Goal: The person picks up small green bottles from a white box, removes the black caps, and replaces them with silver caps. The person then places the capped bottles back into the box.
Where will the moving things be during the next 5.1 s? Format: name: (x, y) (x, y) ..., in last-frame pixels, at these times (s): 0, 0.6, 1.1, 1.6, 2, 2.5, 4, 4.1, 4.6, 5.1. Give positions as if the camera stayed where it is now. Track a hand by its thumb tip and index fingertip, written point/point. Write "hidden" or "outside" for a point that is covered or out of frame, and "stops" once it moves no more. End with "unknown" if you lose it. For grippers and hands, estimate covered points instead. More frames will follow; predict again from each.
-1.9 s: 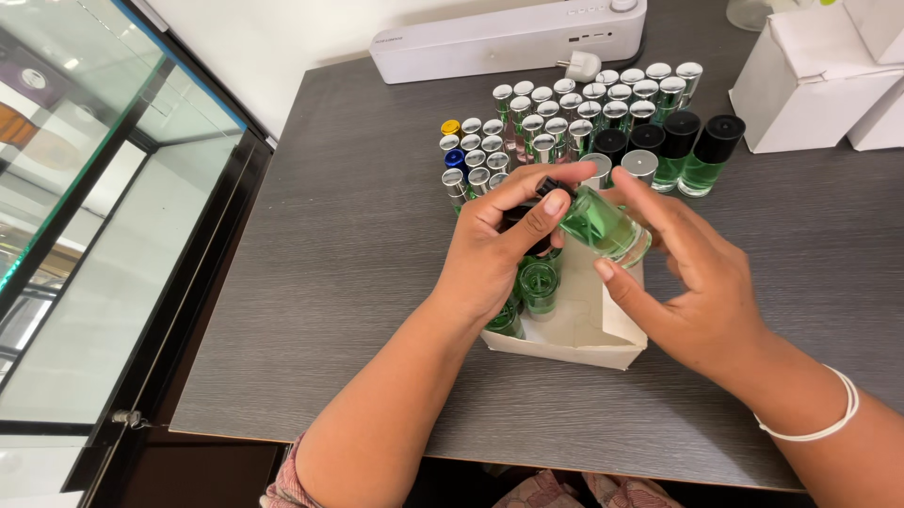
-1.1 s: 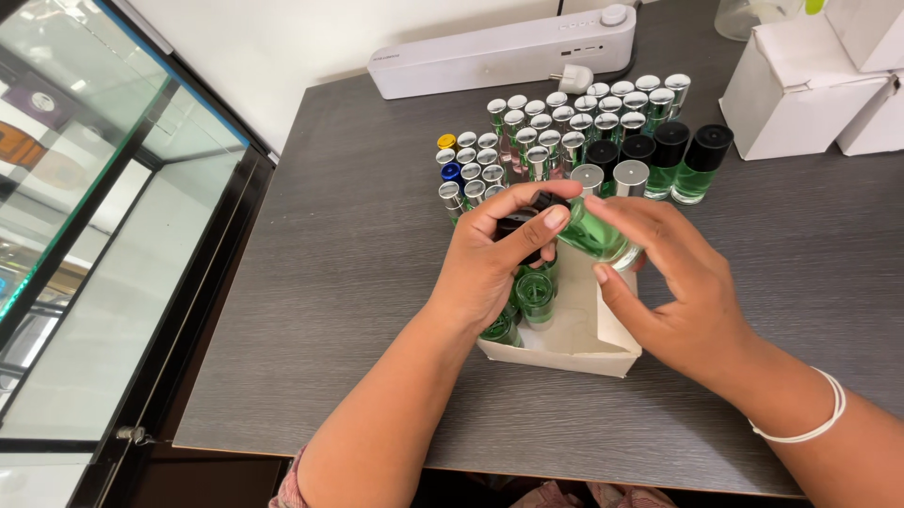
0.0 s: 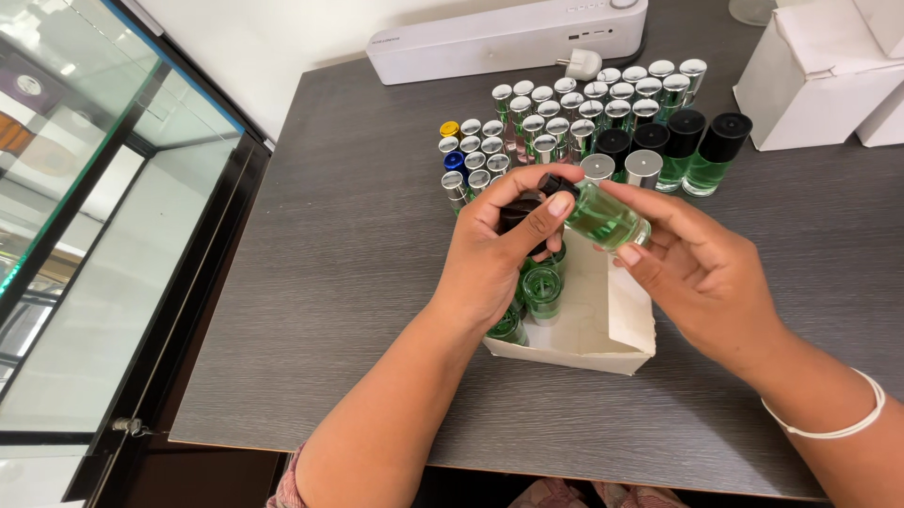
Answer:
right hand: (624, 252)/(611, 189) (611, 251)/(618, 200) (607, 260)/(607, 184) (609, 252)/(609, 189) (605, 254)/(617, 196) (603, 275)/(606, 179) (613, 261)/(614, 178) (617, 258)/(611, 181) (614, 247)/(619, 200) (610, 255)/(625, 182)

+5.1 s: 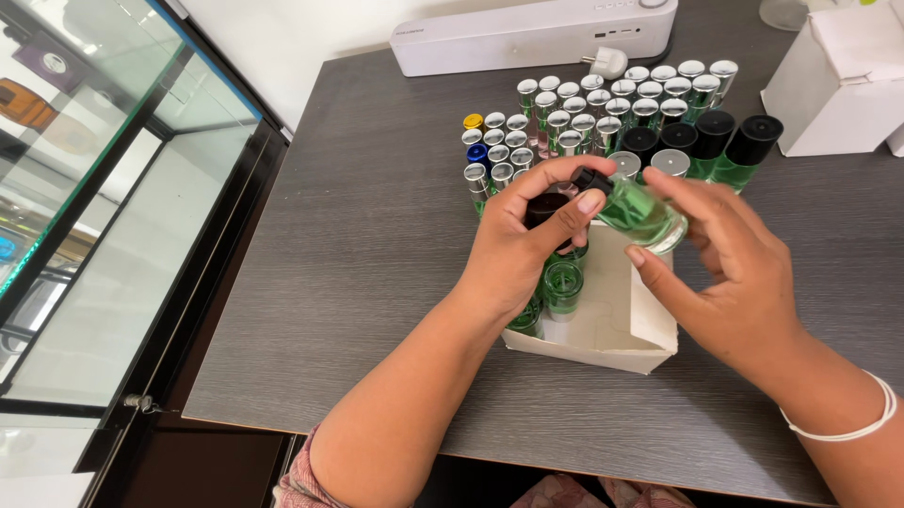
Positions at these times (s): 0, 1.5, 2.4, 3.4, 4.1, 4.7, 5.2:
green glass bottle with black spray nozzle: (636, 210) (627, 213) (618, 212) stops
left hand: (595, 194)/(610, 175) (595, 192)/(613, 178) (597, 187)/(608, 172) (590, 187)/(607, 166) (594, 189)/(597, 165) (589, 184)/(589, 168) (591, 184)/(597, 168)
right hand: (637, 251)/(657, 177) (633, 261)/(640, 178) (629, 256)/(633, 189) (632, 247)/(629, 186) (630, 246)/(646, 185) (625, 252)/(647, 183) (615, 256)/(636, 181)

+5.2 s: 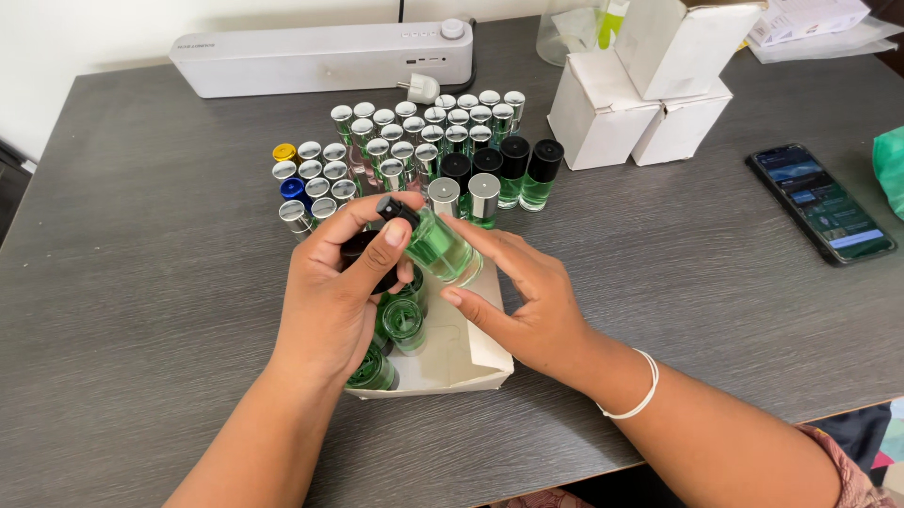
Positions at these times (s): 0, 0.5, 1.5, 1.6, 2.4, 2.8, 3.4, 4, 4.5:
left hand: (407, 225)/(413, 205) (414, 235)/(425, 221) (407, 224)/(416, 201) (409, 226)/(415, 206) (406, 220)/(413, 203) (403, 219)/(412, 201) (411, 225)/(413, 203) (411, 228)/(408, 196) (411, 228)/(391, 173)
right hand: (446, 293)/(451, 216) (449, 286)/(466, 232) (465, 273)/(458, 218) (461, 276)/(457, 223) (457, 289)/(458, 216) (460, 283)/(461, 214) (462, 275)/(463, 212) (461, 288)/(451, 217) (455, 283)/(453, 217)

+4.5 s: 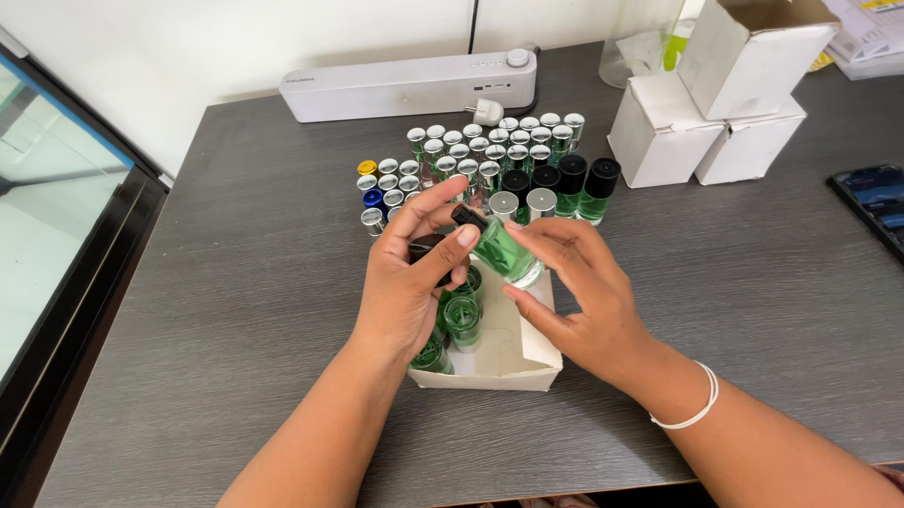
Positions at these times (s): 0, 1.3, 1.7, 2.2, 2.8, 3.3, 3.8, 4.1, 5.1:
right hand: (511, 283)/(512, 222) (515, 294)/(512, 223) (505, 298)/(514, 226) (506, 298)/(513, 215) (521, 299)/(520, 228) (516, 294)/(516, 226) (522, 281)/(529, 211) (511, 288)/(510, 220) (516, 283)/(512, 229)

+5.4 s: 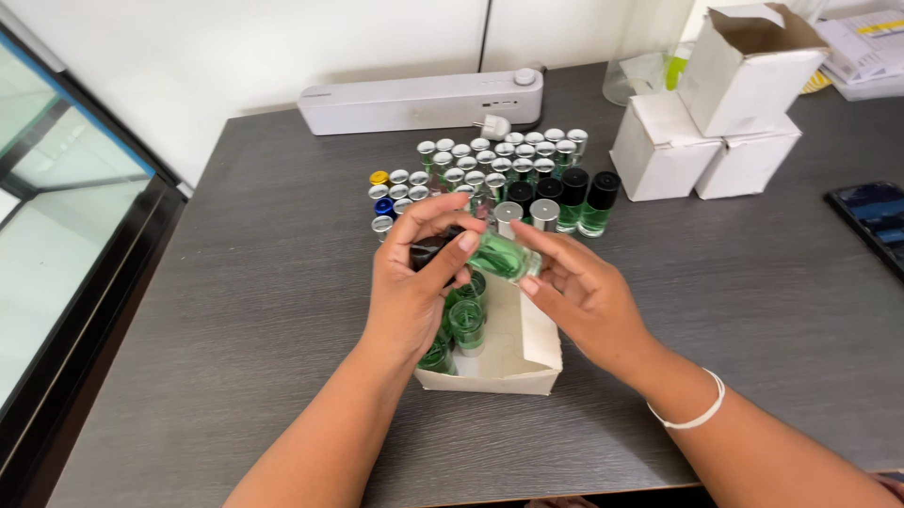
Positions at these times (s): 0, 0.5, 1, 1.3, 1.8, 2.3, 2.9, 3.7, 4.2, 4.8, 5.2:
green glass bottle with black spray nozzle: (497, 255) (502, 256) (504, 261) (508, 258) (506, 258) (505, 264) (517, 259) (506, 252) (501, 254) (507, 249) (506, 257)
left hand: (474, 235)/(461, 199) (473, 234)/(457, 196) (479, 241)/(466, 204) (478, 245)/(479, 206) (475, 243)/(472, 201) (478, 245)/(475, 201) (477, 246)/(474, 204) (471, 242)/(469, 204) (470, 244)/(471, 207) (475, 234)/(468, 201) (476, 238)/(471, 198)
right hand: (526, 284)/(521, 227) (515, 295)/(523, 236) (511, 287)/(509, 233) (514, 284)/(516, 238) (526, 281)/(512, 230) (511, 289)/(507, 247) (511, 293)/(510, 230) (517, 290)/(522, 225) (516, 284)/(514, 239) (520, 277)/(520, 228) (513, 302)/(514, 227)

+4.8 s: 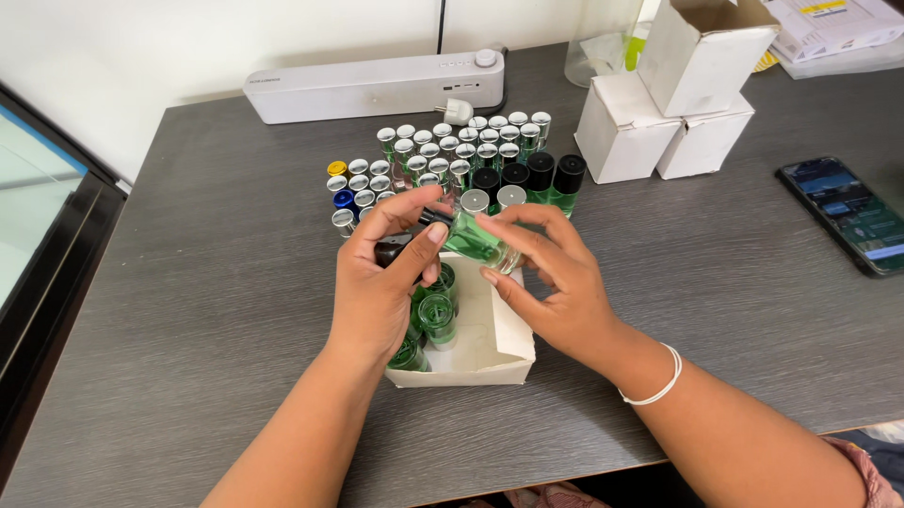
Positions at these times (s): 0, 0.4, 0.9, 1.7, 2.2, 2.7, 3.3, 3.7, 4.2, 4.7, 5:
left hand: (442, 226)/(433, 190) (442, 229)/(435, 187) (446, 233)/(435, 185) (453, 235)/(438, 190) (458, 239)/(437, 190) (450, 230)/(433, 187) (446, 231)/(431, 183) (444, 231)/(430, 183) (445, 234)/(430, 184) (442, 230)/(425, 180) (448, 235)/(430, 183)
right hand: (491, 268)/(488, 217) (485, 294)/(482, 216) (483, 284)/(481, 223) (487, 267)/(481, 223) (490, 267)/(491, 216) (489, 285)/(494, 202) (491, 279)/(490, 216) (482, 279)/(485, 213) (485, 286)/(487, 216) (498, 275)/(495, 215) (488, 275)/(496, 221)

